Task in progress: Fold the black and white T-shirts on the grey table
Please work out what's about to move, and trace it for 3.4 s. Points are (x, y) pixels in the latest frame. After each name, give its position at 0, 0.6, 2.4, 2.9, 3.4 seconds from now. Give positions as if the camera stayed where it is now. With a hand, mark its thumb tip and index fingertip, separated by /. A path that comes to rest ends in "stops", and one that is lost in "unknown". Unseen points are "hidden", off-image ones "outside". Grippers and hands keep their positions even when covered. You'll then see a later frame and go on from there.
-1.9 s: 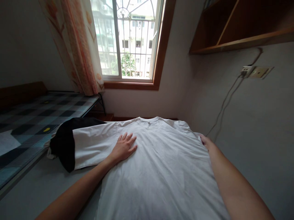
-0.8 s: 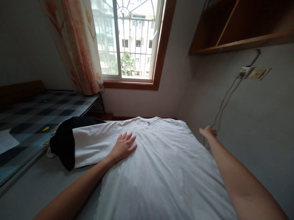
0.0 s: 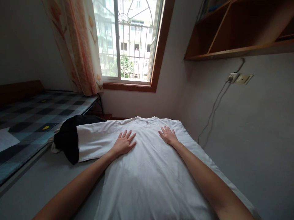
white T-shirt: (153, 164) (153, 164) (156, 185) (146, 169) (146, 169)
left hand: (136, 142)/(135, 134) (131, 157)/(132, 146) outside outside (139, 164)/(141, 154)
right hand: (159, 131)/(161, 127) (171, 148)/(172, 141) outside (265, 212)/(258, 206) (154, 151)/(156, 143)

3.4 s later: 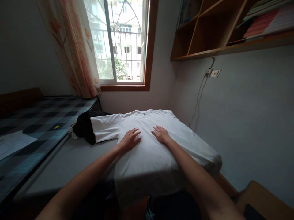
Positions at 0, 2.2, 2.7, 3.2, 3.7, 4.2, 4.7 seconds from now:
black Nike T-shirt: (84, 126) (76, 66) (154, 121) (153, 122) (152, 121) (143, 115) (143, 134)
left hand: (142, 139)/(143, 134) (60, 32)/(54, 28) (143, 100)/(142, 100) (143, 137)/(143, 131) (143, 131)/(144, 133) (108, 113)/(111, 114) (127, 138)/(127, 133)
right hand: (152, 132)/(154, 128) (158, 122)/(156, 122) (165, 113)/(157, 114) (166, 115)/(166, 116) (162, 120)/(161, 122) (172, 113)/(171, 115) (150, 121)/(153, 121)

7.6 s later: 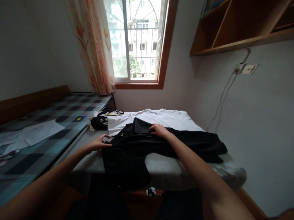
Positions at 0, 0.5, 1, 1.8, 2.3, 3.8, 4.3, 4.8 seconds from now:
black Nike T-shirt: (149, 144) (147, 139) (154, 144) (151, 145) (155, 143) (157, 142) stops
left hand: (113, 145)/(111, 138) (113, 137)/(112, 129) (128, 140)/(127, 132) (119, 151)/(120, 149) (112, 136)/(113, 136) (112, 132)/(113, 131) (114, 134)/(113, 132) (119, 138)/(115, 137)
right hand: (151, 133)/(149, 130) (180, 107)/(179, 107) unknown

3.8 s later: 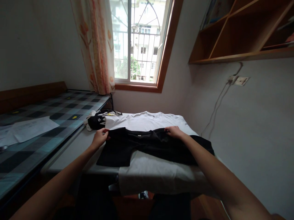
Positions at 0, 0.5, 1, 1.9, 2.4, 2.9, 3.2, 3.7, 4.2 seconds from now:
black Nike T-shirt: (154, 144) (154, 142) (154, 142) (165, 120) hidden (190, 163) (165, 146) (161, 155) (158, 151)
left hand: (109, 133)/(110, 132) (112, 135)/(111, 133) (116, 138)/(112, 138) (120, 109)/(112, 89) unknown
right hand: (168, 133)/(164, 131) (177, 132)/(173, 131) (164, 132)/(164, 133) (201, 99)/(230, 80) unknown

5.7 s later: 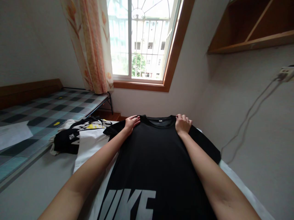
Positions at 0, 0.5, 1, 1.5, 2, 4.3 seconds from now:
black Nike T-shirt: (156, 168) (155, 168) (156, 171) (156, 171) (157, 171) (161, 173)
left hand: (138, 119)/(138, 116) (145, 130)/(147, 123) (147, 133)/(147, 126) (131, 135)/(133, 129) (113, 126)/(112, 125) unknown
right hand: (177, 117)/(177, 117) (172, 122)/(171, 122) (149, 133)/(154, 128) (152, 136)/(154, 133) (149, 142)/(151, 135) (217, 140)/(218, 138)

